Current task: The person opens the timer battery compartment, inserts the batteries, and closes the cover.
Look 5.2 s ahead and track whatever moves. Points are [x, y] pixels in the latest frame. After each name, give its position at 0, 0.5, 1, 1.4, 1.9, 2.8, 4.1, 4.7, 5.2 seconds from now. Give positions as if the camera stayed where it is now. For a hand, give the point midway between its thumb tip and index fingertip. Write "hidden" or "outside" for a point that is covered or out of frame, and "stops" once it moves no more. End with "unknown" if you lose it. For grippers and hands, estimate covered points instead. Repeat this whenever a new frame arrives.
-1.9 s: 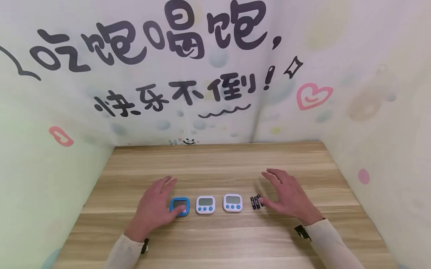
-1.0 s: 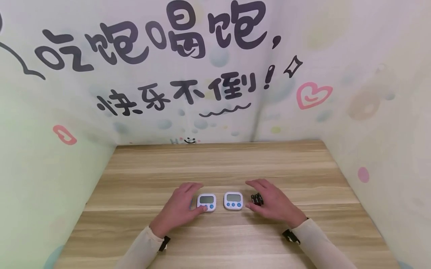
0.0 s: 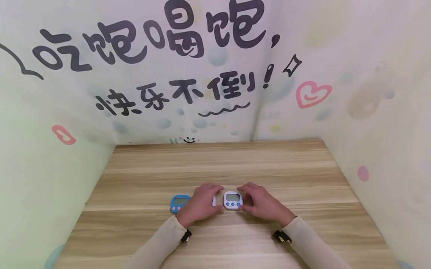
white battery cover: hidden hidden hidden hidden hidden hidden [236, 187] [239, 196] [239, 195]
left hand: [224, 198] [225, 200] [226, 199] [225, 196] [223, 195] [224, 192] [224, 191] [223, 189] [228, 192]

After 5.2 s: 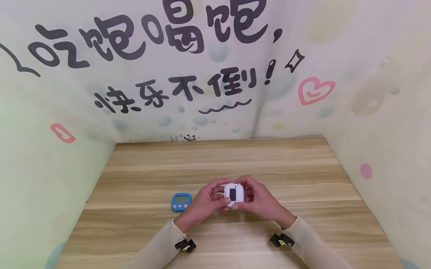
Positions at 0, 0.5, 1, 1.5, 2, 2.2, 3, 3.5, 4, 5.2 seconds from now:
white digital timer: [234, 195] [233, 196] [234, 196] [231, 191] [228, 191] [225, 190] [221, 191] stops
white battery cover: [240, 194] [240, 194] [243, 196] [241, 191] [243, 191] [243, 195] [243, 214] stops
left hand: [229, 190] [229, 191] [231, 191] [228, 188] [224, 188] [221, 187] [218, 188] stops
right hand: [233, 194] [231, 190] [233, 189] [235, 186] [238, 187] [240, 191] [240, 211] [241, 210] [249, 197] [259, 196]

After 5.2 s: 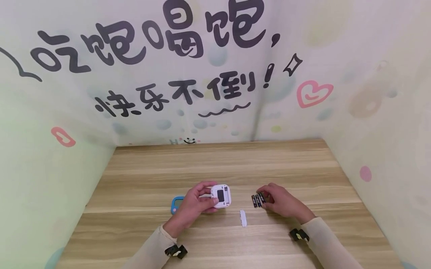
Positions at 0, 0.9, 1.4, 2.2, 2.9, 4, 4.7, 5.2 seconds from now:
white digital timer: [221, 196] [224, 197] [225, 198] [229, 197] [228, 196] [232, 202] [231, 204] [226, 200]
black AAA battery: [261, 199] [264, 193] [255, 191] [238, 198] [236, 197] [238, 200] [237, 202] [232, 200]
left hand: [216, 192] [220, 194] [221, 194] [225, 193] [225, 192] [228, 197] [228, 199] [223, 195]
right hand: [259, 199] [261, 195] [253, 192] [235, 199] [234, 199] [235, 201] [234, 204] [235, 197]

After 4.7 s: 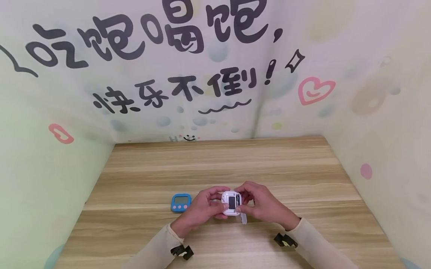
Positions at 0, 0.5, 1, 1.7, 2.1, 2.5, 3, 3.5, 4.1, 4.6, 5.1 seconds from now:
white digital timer: [232, 203] [227, 198] [223, 197] [222, 196] [223, 197] [224, 198] [224, 199] [226, 200] [231, 201] stops
white battery cover: [244, 217] [244, 217] [244, 217] [243, 215] [244, 216] [243, 216] [242, 208] [239, 200] stops
black AAA battery: [238, 200] [233, 198] [229, 196] [228, 197] [229, 197] [230, 197] [231, 198] [233, 200] hidden hidden hidden
left hand: [228, 197] [223, 193] [219, 192] [219, 192] [219, 192] [220, 193] [221, 194] [223, 196] [227, 196] stops
right hand: [234, 202] [235, 195] [240, 208] [241, 217] [242, 218] [240, 217] [240, 206] [239, 199] stops

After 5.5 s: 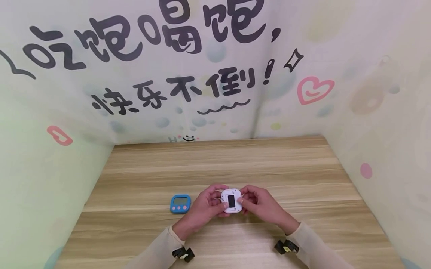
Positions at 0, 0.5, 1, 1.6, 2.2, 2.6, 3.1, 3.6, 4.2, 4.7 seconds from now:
white digital timer: [232, 201] [233, 195] [235, 192] [236, 197] [236, 202] [232, 202] stops
left hand: [227, 196] [227, 193] [227, 193] [230, 199] [231, 204] [228, 203] [228, 202] [215, 197] [205, 199] [205, 202]
right hand: [237, 199] [238, 201] [239, 197] [236, 199] [235, 204] [233, 203] [232, 202] [224, 196] [212, 198] [210, 202]

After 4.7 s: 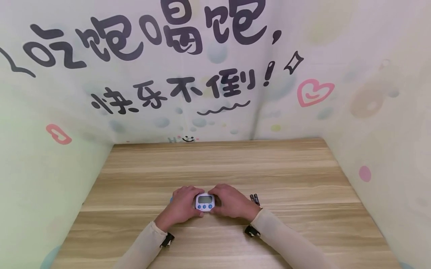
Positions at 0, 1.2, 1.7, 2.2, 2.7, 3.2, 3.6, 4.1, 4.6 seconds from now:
white digital timer: [205, 203] [217, 194] [225, 189] [225, 189] [226, 186] [226, 189] stops
left hand: [204, 203] [215, 194] [219, 189] [219, 188] [220, 186] [220, 190] [220, 190] [220, 191] [217, 187]
right hand: [209, 203] [220, 194] [228, 189] [229, 188] [230, 188] [230, 193] [228, 191] [227, 191] [228, 187]

